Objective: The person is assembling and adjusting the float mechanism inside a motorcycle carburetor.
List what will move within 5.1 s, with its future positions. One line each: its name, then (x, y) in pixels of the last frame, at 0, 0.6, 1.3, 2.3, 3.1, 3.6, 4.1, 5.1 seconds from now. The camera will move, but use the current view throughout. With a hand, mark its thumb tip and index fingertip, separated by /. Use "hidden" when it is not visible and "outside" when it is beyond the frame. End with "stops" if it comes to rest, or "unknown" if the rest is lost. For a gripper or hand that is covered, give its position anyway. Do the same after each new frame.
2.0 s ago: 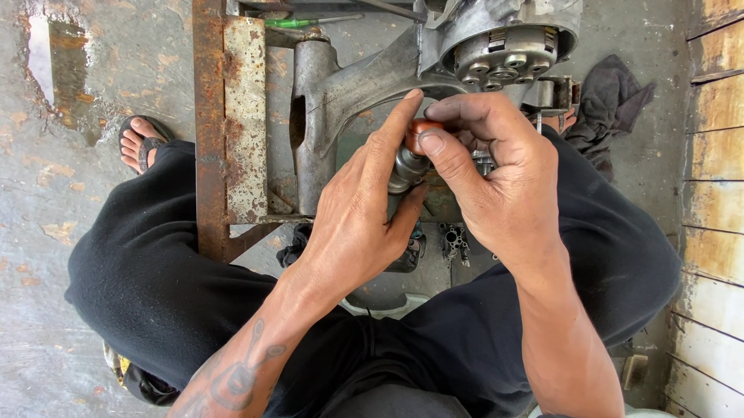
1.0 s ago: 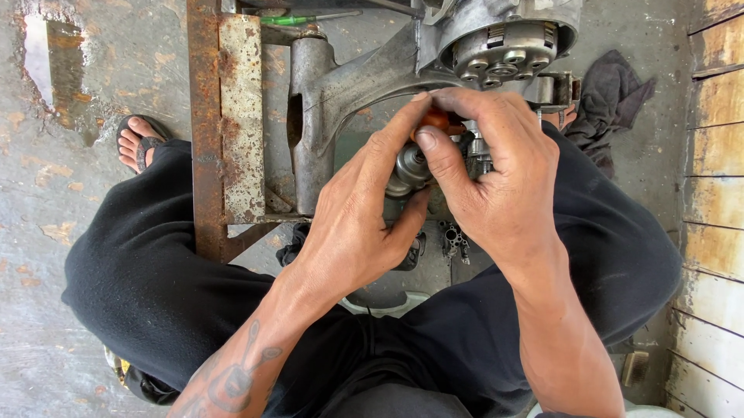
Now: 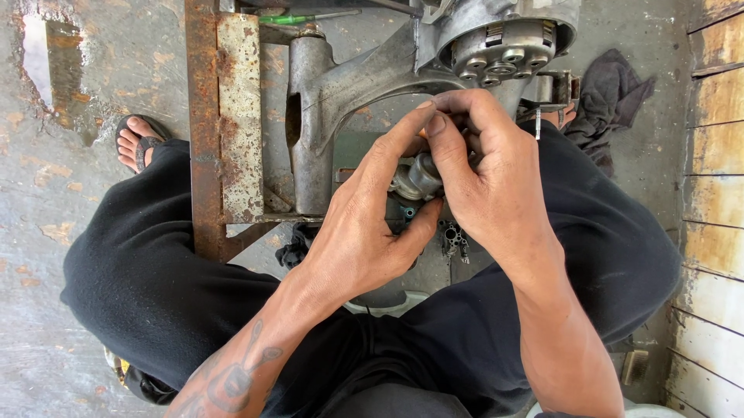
grey metal carburetor float chamber cover: (418, 178) (422, 177) (413, 146) (388, 140) (365, 126) (364, 125) (368, 125) (359, 129)
orange carburetor float: hidden hidden (458, 104) (439, 100) (402, 131) (396, 132) (409, 129) (394, 144)
left hand: (430, 213)/(421, 111) (436, 213)/(429, 112) (413, 172)/(415, 186) (369, 134)/(405, 145) (350, 129)/(393, 140) (344, 127)/(382, 136) (361, 133)/(384, 137) (397, 163)/(380, 129)
right hand: (430, 124)/(426, 110) (435, 113)/(426, 104) (443, 111)/(467, 75) (422, 115)/(453, 68) (382, 157)/(408, 105) (382, 159)/(403, 105) (395, 158)/(399, 109) (387, 168)/(395, 124)

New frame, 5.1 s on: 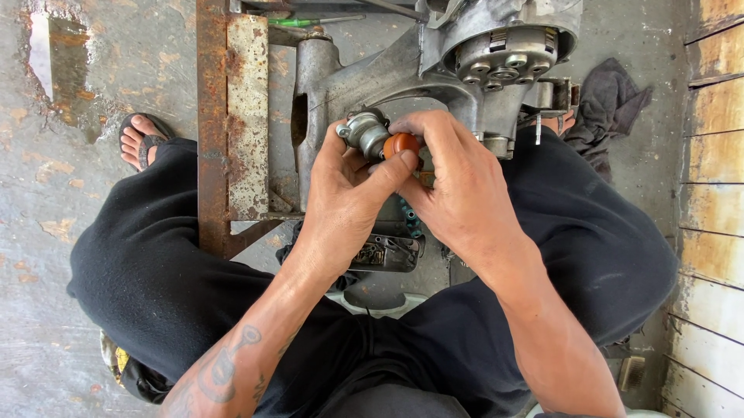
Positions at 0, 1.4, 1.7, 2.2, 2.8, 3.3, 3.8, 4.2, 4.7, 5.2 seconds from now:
orange carburetor float: (401, 147) (412, 134) (411, 136) (414, 135) (407, 138) (410, 139) (410, 141) (423, 153) (417, 145) (410, 137)
left hand: (404, 165)/(387, 133) (381, 147)/(381, 128) (385, 151)/(386, 130) (396, 158)/(389, 118) (384, 147)/(383, 123) (384, 150)/(386, 115) (381, 145)/(385, 121) (381, 147)/(388, 122) (376, 144)/(377, 115) (385, 147)/(389, 125)
right hand: (393, 170)/(402, 128) (398, 157)/(401, 85) (402, 163)/(398, 94) (398, 157)/(396, 93) (395, 164)/(397, 105) (401, 166)/(400, 115) (391, 163)/(393, 117) (395, 167)/(414, 140) (414, 143)/(404, 137) (410, 144)/(390, 116)

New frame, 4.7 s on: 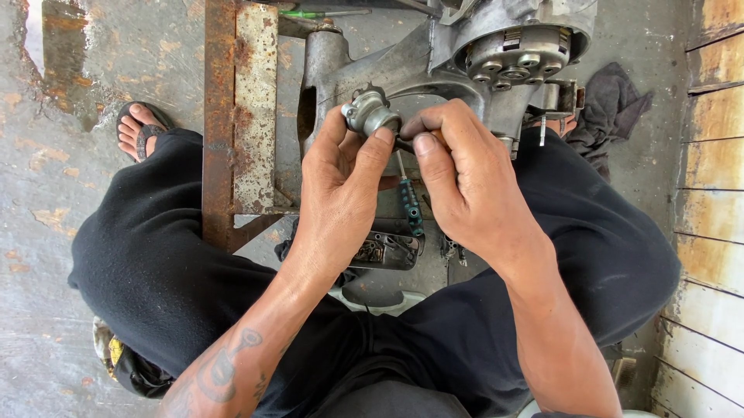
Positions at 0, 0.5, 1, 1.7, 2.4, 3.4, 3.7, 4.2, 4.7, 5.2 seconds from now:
grey metal carburetor float chamber cover: (371, 114) (378, 119) (374, 117) (377, 122) stops
orange carburetor float: (425, 142) (418, 133) (417, 131) (415, 135) (414, 139) (420, 133) (420, 131) (420, 134) (412, 133) (411, 136)
left hand: (383, 140)/(384, 111) (392, 143)/(396, 121) (384, 148)/(390, 119) (384, 148)/(394, 123) (389, 152)/(394, 118) (384, 140)/(393, 121) (389, 146)/(397, 114) (384, 145)/(394, 119) stops
right hand: (422, 140)/(412, 134) (418, 140)/(399, 111) (388, 147)/(402, 103) (394, 145)/(397, 106) (403, 154)/(400, 107) (387, 151)/(404, 108) (388, 142)/(406, 108) (394, 142)/(402, 106) (392, 139)/(395, 102) (387, 141)/(389, 107)

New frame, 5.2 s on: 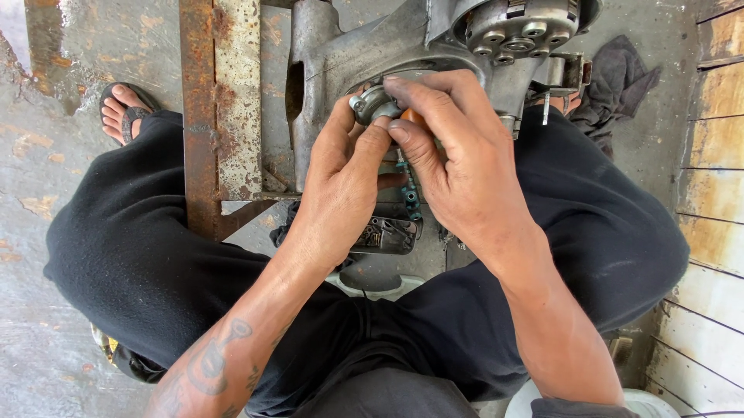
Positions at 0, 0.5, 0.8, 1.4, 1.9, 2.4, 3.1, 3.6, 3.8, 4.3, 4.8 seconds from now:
grey metal carburetor float chamber cover: (373, 104) (373, 104) (370, 104) (377, 108) (379, 105) (381, 102) (352, 101) (354, 185) (330, 158) (310, 146) (344, 245)
orange carburetor float: (413, 117) (409, 116) (406, 116) (415, 132) (418, 128) (419, 124) (391, 95) (360, 137) (358, 176) (380, 225) (380, 225)
left hand: (381, 127)/(394, 102) (383, 121)/(400, 105) (378, 125)/(393, 104) (390, 132)/(396, 113) (396, 126)/(405, 115) (390, 122)/(408, 115) (372, 142)/(369, 86) (356, 222)/(369, 175) (344, 194)/(344, 144) (326, 180)/(320, 141) (335, 244)/(344, 234)
right hand: (386, 123)/(389, 84) (386, 125)/(385, 83) (387, 130)/(387, 82) (409, 149)/(405, 89) (396, 151)/(411, 91) (389, 150)/(420, 101) (398, 158)/(400, 109) (457, 180)/(426, 181) (472, 162)/(439, 158) (450, 173)/(439, 161) (383, 252)/(386, 247)

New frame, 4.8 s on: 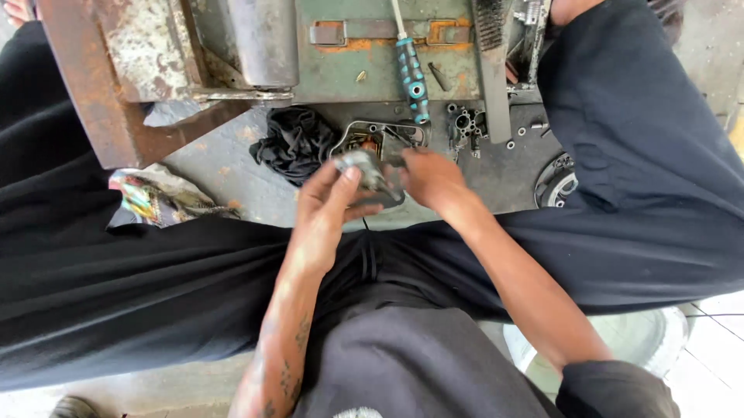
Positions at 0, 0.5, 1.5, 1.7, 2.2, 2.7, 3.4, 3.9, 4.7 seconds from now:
grey metal carburetor float chamber cover: (364, 172) (355, 160) (354, 179) (358, 179) (356, 186) (362, 182) (361, 180) (357, 182) (354, 181)
orange carburetor float: (370, 146) (377, 154) (395, 155) (402, 156) (408, 154) (414, 151) (412, 147) (434, 175) hidden
left hand: (353, 172)/(364, 156) (334, 152)/(357, 157) (345, 173)/(349, 161) (346, 178)/(356, 158) (352, 174)/(358, 165) (359, 175)/(361, 163) (364, 176)/(360, 160) (354, 168)/(352, 162) (346, 160)/(349, 165)
right hand: (404, 171)/(407, 164) (384, 169)/(386, 145) (404, 183)/(387, 164) (404, 184)/(386, 168) (405, 183)/(389, 167) (404, 184)/(389, 171) (407, 174)/(399, 160) (429, 192)/(421, 187) (405, 119)/(408, 115)

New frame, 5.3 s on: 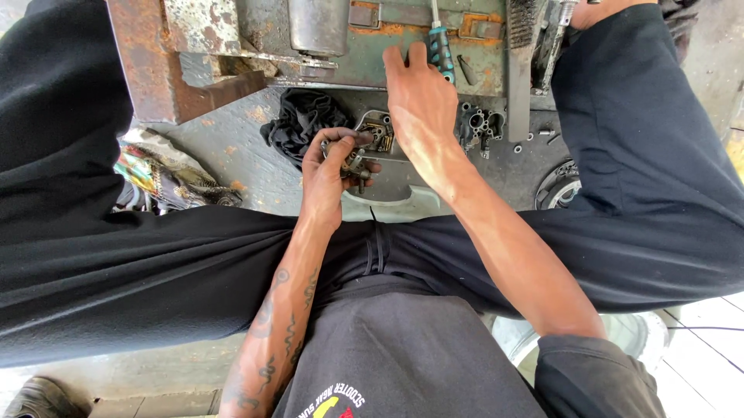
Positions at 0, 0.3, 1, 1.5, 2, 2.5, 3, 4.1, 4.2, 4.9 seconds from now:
grey metal carburetor float chamber cover: (349, 161) (352, 164) (360, 162) (361, 158) (361, 156) (364, 157) (361, 155) (362, 147) stops
orange carburetor float: hidden (398, 99) (408, 136) (411, 123) (404, 127) (399, 135) (388, 139) stops
left hand: (346, 140)/(352, 137) (349, 135)/(360, 133) (369, 137)/(369, 141) (365, 134)/(366, 137) (369, 136)/(370, 139) (369, 134)/(370, 138) (366, 132)/(368, 139) (348, 119)/(361, 121) (345, 121)/(357, 123) (350, 127)/(356, 126)
right hand: (405, 81)/(401, 64) (373, 102)/(371, 100) (376, 142)/(372, 132) (401, 134)/(396, 104) (390, 141)/(394, 111) (382, 146)/(386, 118) (381, 153)/(376, 120) (388, 150)/(380, 114) (386, 151)/(380, 116) (381, 151)/(377, 121)

